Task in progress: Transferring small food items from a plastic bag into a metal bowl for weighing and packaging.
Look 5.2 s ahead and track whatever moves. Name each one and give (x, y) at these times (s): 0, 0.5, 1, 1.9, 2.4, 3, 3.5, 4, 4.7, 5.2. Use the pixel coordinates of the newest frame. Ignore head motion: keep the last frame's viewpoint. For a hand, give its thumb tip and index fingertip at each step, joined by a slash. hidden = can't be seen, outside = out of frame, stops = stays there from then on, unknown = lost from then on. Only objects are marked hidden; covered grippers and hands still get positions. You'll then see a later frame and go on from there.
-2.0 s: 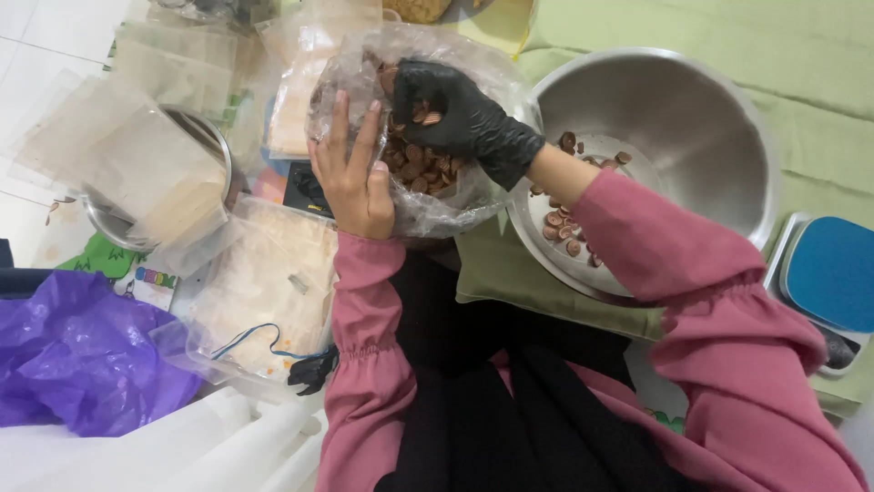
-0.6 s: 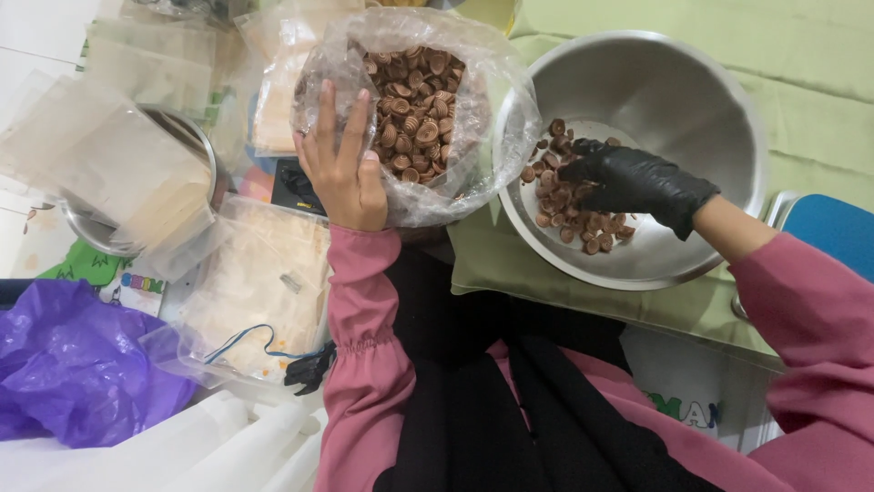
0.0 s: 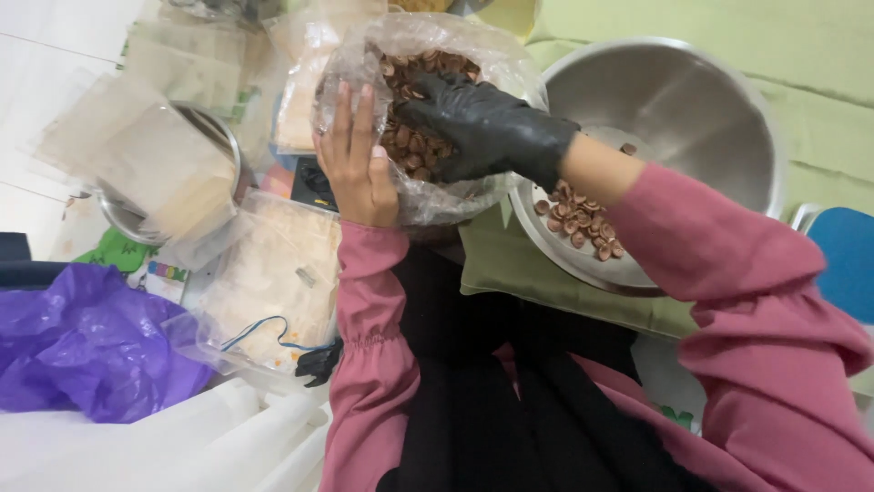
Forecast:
handful of chocolate cereal shells: hidden hidden hidden hidden (425, 82) (624, 111) (604, 159) hidden hidden hidden
right hand: (436, 180)/(397, 107) (421, 162)/(374, 101) (427, 165)/(392, 84) (405, 130)/(405, 107) (398, 104)/(399, 86) (601, 128)/(616, 67) (595, 162)/(582, 146) (425, 182)/(395, 123) (434, 168)/(396, 117) (418, 131)/(378, 76)

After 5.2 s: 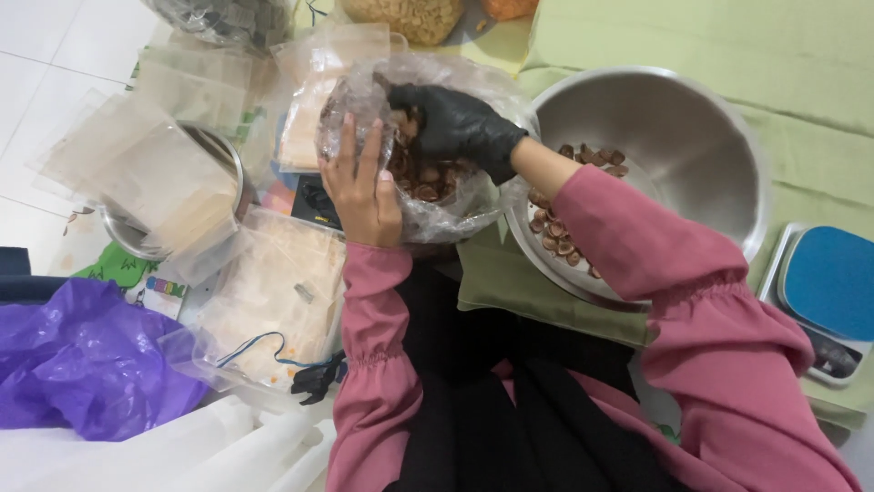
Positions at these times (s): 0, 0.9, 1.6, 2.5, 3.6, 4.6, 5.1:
handful of chocolate cereal shells: (406, 123) (564, 84) (601, 162) hidden hidden hidden hidden
right hand: (418, 152)/(381, 101) (526, 106)/(542, 59) (584, 166)/(576, 139) (419, 198)/(381, 139) (430, 184)/(385, 120) (509, 147)/(495, 153) (578, 220)/(573, 186)

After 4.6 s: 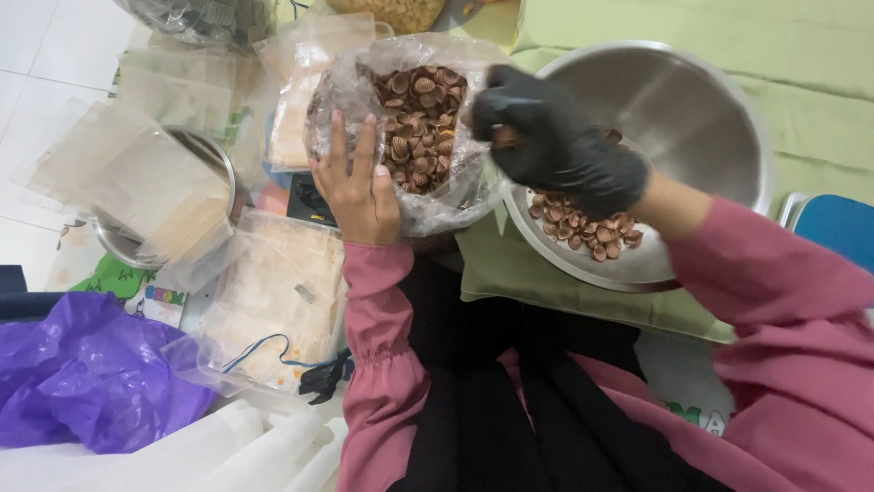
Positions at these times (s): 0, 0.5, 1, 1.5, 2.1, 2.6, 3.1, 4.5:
right hand: (503, 132)/(489, 139) (577, 203)/(570, 168) (505, 145)/(499, 121) (477, 147)/(466, 129) (431, 191)/(380, 135) (417, 187)/(390, 134) (427, 176)/(403, 147) (465, 151)/(446, 119)

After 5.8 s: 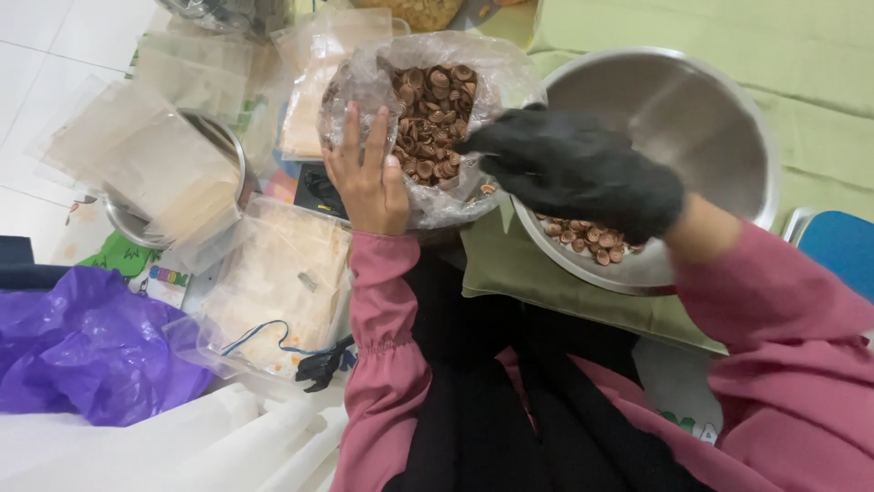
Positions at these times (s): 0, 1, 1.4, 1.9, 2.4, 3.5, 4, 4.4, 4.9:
right hand: (485, 164)/(457, 144) (410, 175)/(389, 112) (408, 185)/(386, 104) (401, 160)/(391, 119) (439, 120)/(427, 105) (618, 163)/(607, 124) (469, 154)/(444, 126) (424, 182)/(395, 147) (398, 166)/(389, 77)

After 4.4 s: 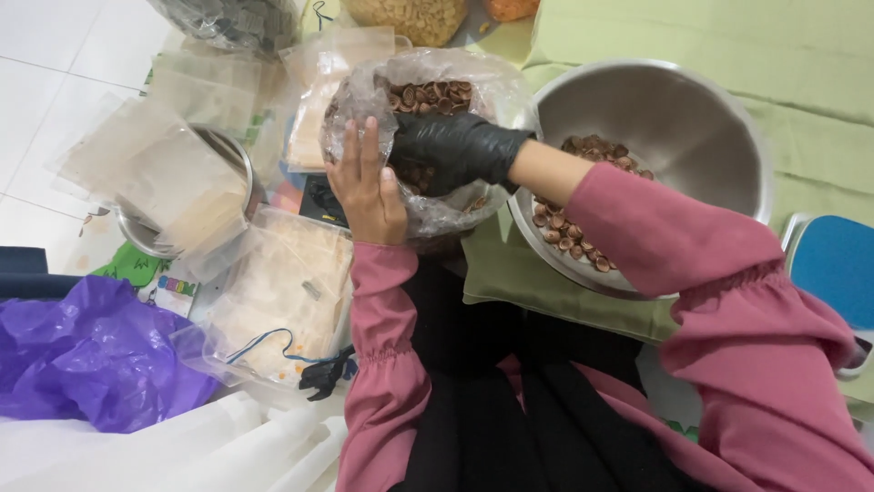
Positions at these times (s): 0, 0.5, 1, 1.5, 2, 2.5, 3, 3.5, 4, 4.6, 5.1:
handful of chocolate cereal shells: hidden hidden hidden hidden hidden hidden (437, 131) (589, 142) (589, 156) hidden hidden
left hand: (385, 169)/(374, 123) (386, 168)/(375, 121) (389, 167)/(378, 121) (389, 167)/(379, 121) (390, 169)/(381, 123) (388, 170)/(378, 127) (388, 170)/(377, 128) (390, 170)/(381, 126) (390, 172)/(380, 129) (388, 170)/(379, 127) (397, 169)/(357, 129)
right hand: (424, 190)/(397, 156) (399, 175)/(390, 90) (414, 188)/(402, 146) (417, 193)/(401, 139) (410, 161)/(406, 140) (398, 147)/(400, 123) (440, 138)/(432, 123) (568, 168)/(573, 137) (565, 173)/(557, 143) (433, 153)/(420, 150) (449, 189)/(406, 146)

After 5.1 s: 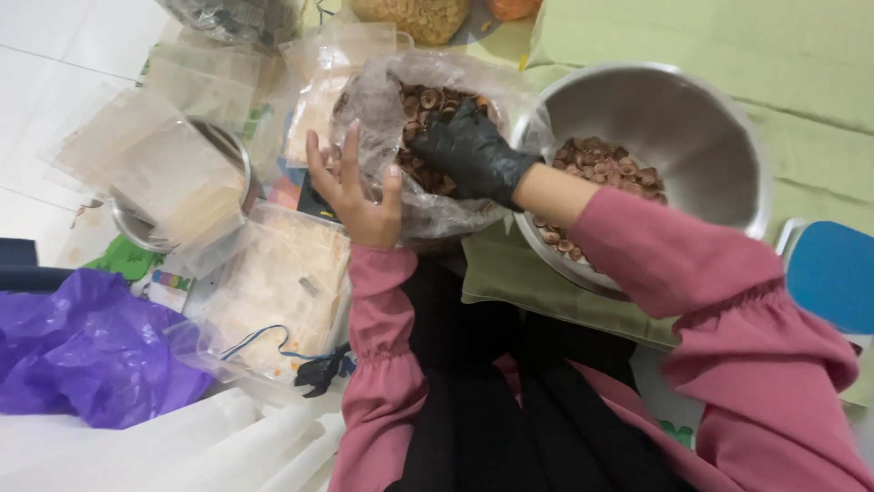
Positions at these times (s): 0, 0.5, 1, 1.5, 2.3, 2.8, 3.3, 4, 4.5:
clear plastic bag of chocolate cereal: (437, 146) (441, 156) (442, 160) (452, 142) (442, 135) (435, 133) (417, 130) (418, 139) (402, 132)
left hand: (398, 164)/(357, 122) (387, 192)/(362, 133) (378, 206)/(369, 155) (393, 181)/(379, 133) (384, 183)/(369, 136) (404, 174)/(346, 142) (406, 205)/(371, 197) (432, 235)/(419, 235) (427, 230)/(410, 230)
right hand: (448, 186)/(406, 141) (447, 194)/(406, 169) (443, 202)/(407, 173) (451, 122)/(445, 124) (608, 204)/(594, 172) (482, 131)/(491, 101) (486, 100)/(494, 99) (498, 107)/(498, 83) (430, 103)/(420, 61)

